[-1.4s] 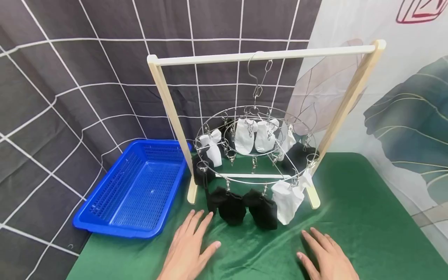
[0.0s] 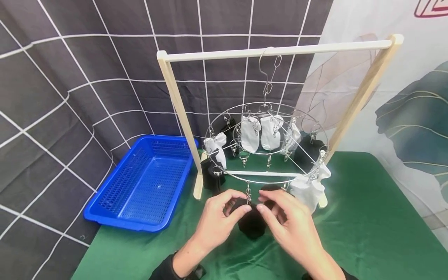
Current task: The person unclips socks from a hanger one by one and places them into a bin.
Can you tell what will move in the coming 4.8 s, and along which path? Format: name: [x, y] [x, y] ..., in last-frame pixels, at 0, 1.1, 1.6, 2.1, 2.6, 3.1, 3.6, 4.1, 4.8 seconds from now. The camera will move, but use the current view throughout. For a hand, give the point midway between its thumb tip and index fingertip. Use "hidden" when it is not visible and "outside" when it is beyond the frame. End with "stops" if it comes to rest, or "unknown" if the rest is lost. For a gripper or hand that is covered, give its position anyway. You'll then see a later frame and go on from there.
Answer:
black sock: [251, 221] [232, 230] [151, 173] [155, 185] [170, 196] stops
black sock: [272, 193] [272, 193] [272, 193] [272, 193] [272, 193] [272, 193] [272, 193] [255, 212] [255, 213]
left hand: [251, 204] [239, 210] [136, 158] [153, 175] [217, 176] [248, 180] [236, 176] [228, 174] [253, 204]
right hand: [262, 203] [257, 198] [256, 199] [257, 201] [252, 201] [250, 200] [275, 196] [259, 197] [263, 200]

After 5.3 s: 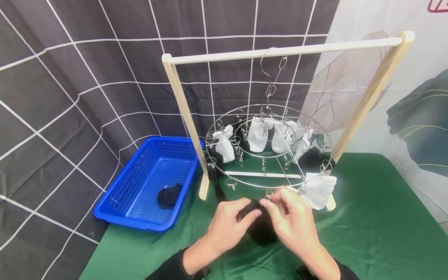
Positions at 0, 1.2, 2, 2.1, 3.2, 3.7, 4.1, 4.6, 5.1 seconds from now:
black sock: [260, 224] [159, 195] [163, 197] stops
white sock: hidden hidden hidden hidden [253, 212] [275, 219] [274, 217] [272, 220] [262, 234]
left hand: [261, 212] [147, 175] [260, 184] [260, 184] [232, 172] [233, 172] [247, 210] [271, 207] [261, 215]

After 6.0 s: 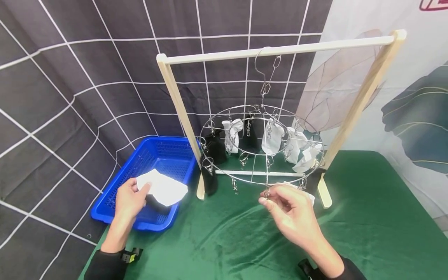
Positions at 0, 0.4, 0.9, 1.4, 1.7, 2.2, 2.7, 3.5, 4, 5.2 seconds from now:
white sock: [163, 187] [158, 198] stops
white sock: [304, 194] [304, 194] [304, 194] [304, 194] [304, 194] [304, 194] [304, 194] [304, 194] [265, 220] [265, 228]
left hand: [149, 183] [140, 185] [153, 174] [249, 181] [252, 183] [242, 179] [227, 173] [260, 221] [268, 213] [269, 217]
right hand: [264, 201] [266, 201] [265, 202] [262, 200] [260, 199] [276, 197] [295, 179] [290, 182] [284, 183] [265, 198]

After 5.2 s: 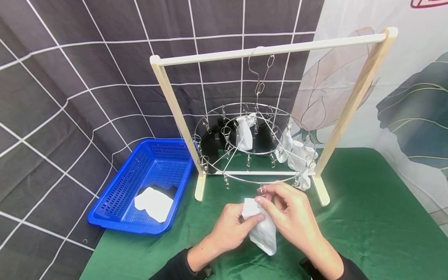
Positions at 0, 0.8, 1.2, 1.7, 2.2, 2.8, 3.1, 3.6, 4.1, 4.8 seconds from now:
white sock: [261, 228] [244, 235] [184, 197] [150, 195] [153, 199] stops
left hand: [267, 216] [247, 220] [181, 189] [138, 184] [133, 168] [251, 185] [245, 185] [224, 177] [215, 174] [241, 227]
right hand: [262, 198] [265, 202] [264, 204] [263, 205] [261, 204] [259, 206] [255, 203] [293, 185] [292, 185] [289, 188]

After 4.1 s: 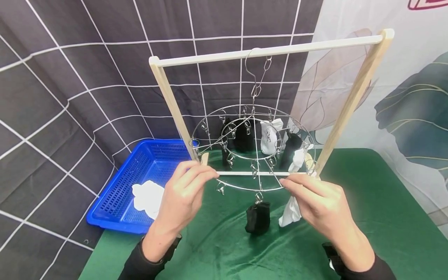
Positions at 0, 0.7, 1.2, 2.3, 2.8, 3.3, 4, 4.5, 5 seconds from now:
black sock: [258, 219] [258, 219] [250, 215] [250, 227] [254, 232] [253, 235] [172, 191] [153, 196] [153, 195]
left hand: [214, 175] [239, 227] [255, 208] [255, 213] [258, 216] [257, 221] [159, 176] [136, 180] [168, 161]
right hand: [290, 185] [287, 189] [282, 190] [266, 205] [252, 204] [255, 206] stops

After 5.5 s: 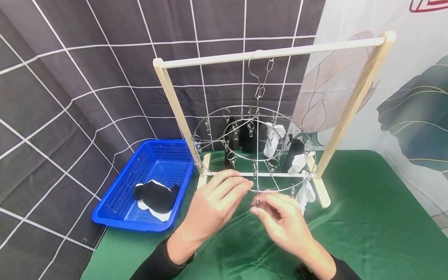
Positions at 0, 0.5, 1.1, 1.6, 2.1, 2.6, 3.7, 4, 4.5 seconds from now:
white sock: [267, 208] [267, 208] [267, 208] [267, 208] [267, 208] [257, 220] [261, 229] [256, 240] [179, 194]
left hand: [250, 188] [241, 184] [224, 176] [222, 182] [254, 207] [258, 211] [263, 216] [258, 221] [169, 182]
right hand: [255, 208] [255, 207] [288, 184] [287, 188] [283, 189] [276, 188] [257, 206] stops

